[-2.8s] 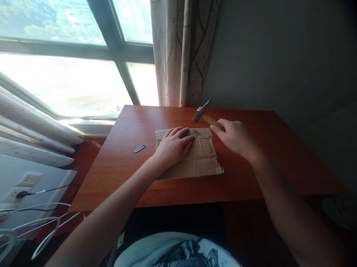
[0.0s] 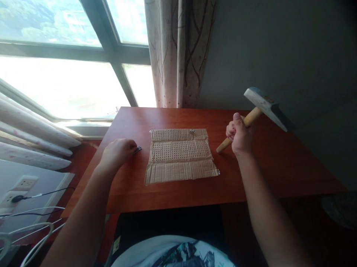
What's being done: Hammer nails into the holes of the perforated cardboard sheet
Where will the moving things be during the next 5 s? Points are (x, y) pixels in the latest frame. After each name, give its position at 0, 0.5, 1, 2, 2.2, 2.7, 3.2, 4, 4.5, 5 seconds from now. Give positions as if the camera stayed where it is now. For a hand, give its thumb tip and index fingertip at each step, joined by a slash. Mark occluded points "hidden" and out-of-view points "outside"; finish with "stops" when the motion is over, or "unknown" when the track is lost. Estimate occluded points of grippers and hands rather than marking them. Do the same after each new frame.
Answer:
wooden-handled hammer: (249, 118) (250, 118) (249, 118) (254, 120) (253, 120) (254, 120) (253, 121) (243, 119) (222, 126) (216, 126)
small metal nail: (137, 148) (137, 147) (152, 141) (189, 127) stops
right hand: (236, 113)/(238, 130) (237, 113)/(239, 130) (236, 113)/(238, 131) (239, 114)/(241, 131) (239, 114)/(241, 132) (240, 114)/(242, 132) (240, 114)/(242, 132) (230, 113)/(234, 131) (210, 124)/(220, 133) (206, 126)/(217, 133)

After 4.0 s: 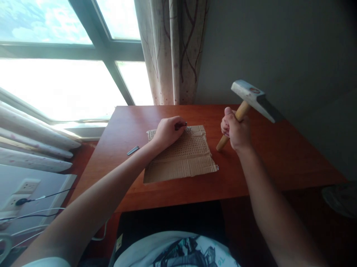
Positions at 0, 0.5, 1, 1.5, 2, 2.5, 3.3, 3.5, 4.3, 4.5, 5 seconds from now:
wooden-handled hammer: (240, 113) (219, 122) (213, 121) (213, 123) (214, 126) (215, 119) (212, 125) (211, 128) (212, 127) (213, 130) (237, 111)
left hand: (184, 128)/(185, 127) (184, 128)/(185, 128) (184, 128)/(185, 128) (184, 128)/(185, 129) (183, 129)/(185, 128) (187, 145)/(190, 137) stops
right hand: (227, 108)/(231, 126) (207, 120)/(217, 128) (202, 123)/(214, 129) (203, 123)/(214, 129) (202, 125)/(211, 131) (205, 120)/(214, 127) (200, 125)/(207, 132) (200, 127)/(207, 133) (201, 127)/(208, 133) (201, 129)/(208, 134) (224, 104)/(224, 117)

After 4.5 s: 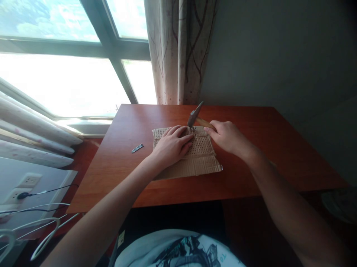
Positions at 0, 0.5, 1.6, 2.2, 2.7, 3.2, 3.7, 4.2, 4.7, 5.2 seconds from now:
wooden-handled hammer: (218, 130) (243, 113) (252, 122) (251, 124) (249, 124) (249, 124) (249, 124) (246, 123) (222, 128) (219, 124)
small metal nail: hidden hidden (139, 146) (140, 145) (171, 118) (188, 124) stops
left hand: (191, 144)/(194, 136) (190, 144)/(194, 137) (140, 145)/(138, 146) (138, 145)/(137, 148) (170, 122)/(169, 121) (186, 125)/(187, 126) (186, 126)/(187, 126) (187, 128)/(188, 128) stops
right hand: (206, 129)/(212, 134) (231, 105)/(230, 118) (238, 115)/(240, 134) (236, 117)/(238, 136) (235, 117)/(237, 135) (235, 118)/(237, 136) (235, 118)/(237, 136) (233, 117)/(235, 136) (207, 126)/(219, 133) (205, 124)/(216, 131)

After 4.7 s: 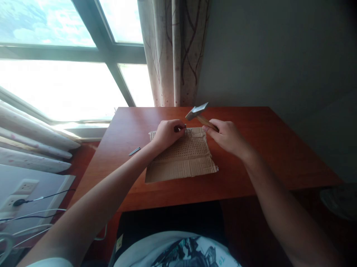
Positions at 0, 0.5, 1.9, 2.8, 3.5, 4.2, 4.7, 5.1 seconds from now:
wooden-handled hammer: (216, 129) (213, 126) (213, 126) (213, 123) (212, 129) (212, 130) (232, 114) (240, 116)
left hand: (183, 130)/(184, 131) (183, 130)/(184, 131) (187, 147)/(190, 137) stops
right hand: (202, 127)/(214, 134) (200, 126)/(211, 132) (201, 125)/(209, 132) (200, 123)/(206, 131) (198, 128)/(203, 134) (197, 130)/(203, 135) (218, 109)/(222, 124) (229, 109)/(230, 126)

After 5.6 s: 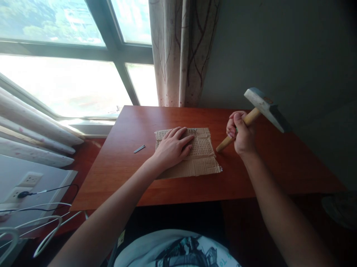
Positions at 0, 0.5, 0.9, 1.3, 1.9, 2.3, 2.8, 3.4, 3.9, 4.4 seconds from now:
wooden-handled hammer: (249, 119) (254, 122) (253, 121) (252, 120) (254, 121) (253, 120) (257, 121) (261, 123) (266, 124) (255, 122)
small metal nail: (139, 148) (139, 148) (140, 148) (141, 147) (141, 146) (144, 130) (188, 123) (188, 126) stops
left hand: (191, 146)/(194, 137) (190, 145)/(194, 136) (145, 138)/(147, 136) (140, 147)/(141, 148) (140, 147)/(139, 150) (144, 134)/(144, 133) (189, 127)/(187, 126) (187, 129)/(186, 128) stops
right hand: (237, 113)/(233, 121) (244, 114)/(243, 132) (242, 113)/(243, 131) (239, 113)/(241, 131) (241, 113)/(242, 132) (241, 113)/(241, 132) (244, 113)/(244, 132) (249, 114)/(247, 133) (254, 114)/(251, 133) (242, 112)/(242, 131)

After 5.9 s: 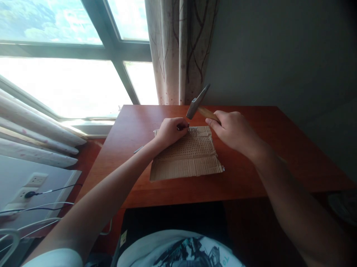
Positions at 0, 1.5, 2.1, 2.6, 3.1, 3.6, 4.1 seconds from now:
wooden-handled hammer: (220, 121) (216, 126) (217, 125) (215, 127) (238, 109) (247, 115) (252, 115)
left hand: (186, 129)/(187, 130) (189, 144)/(194, 137) (189, 144)/(194, 137) (189, 144)/(194, 137) (189, 144)/(194, 137) (189, 145)/(194, 137) (185, 140)/(190, 129)
right hand: (207, 121)/(214, 127) (204, 125)/(210, 131) (203, 126)/(209, 130) (203, 127)/(209, 131) (224, 103)/(230, 119) (236, 107)/(237, 124) (239, 107)/(241, 126)

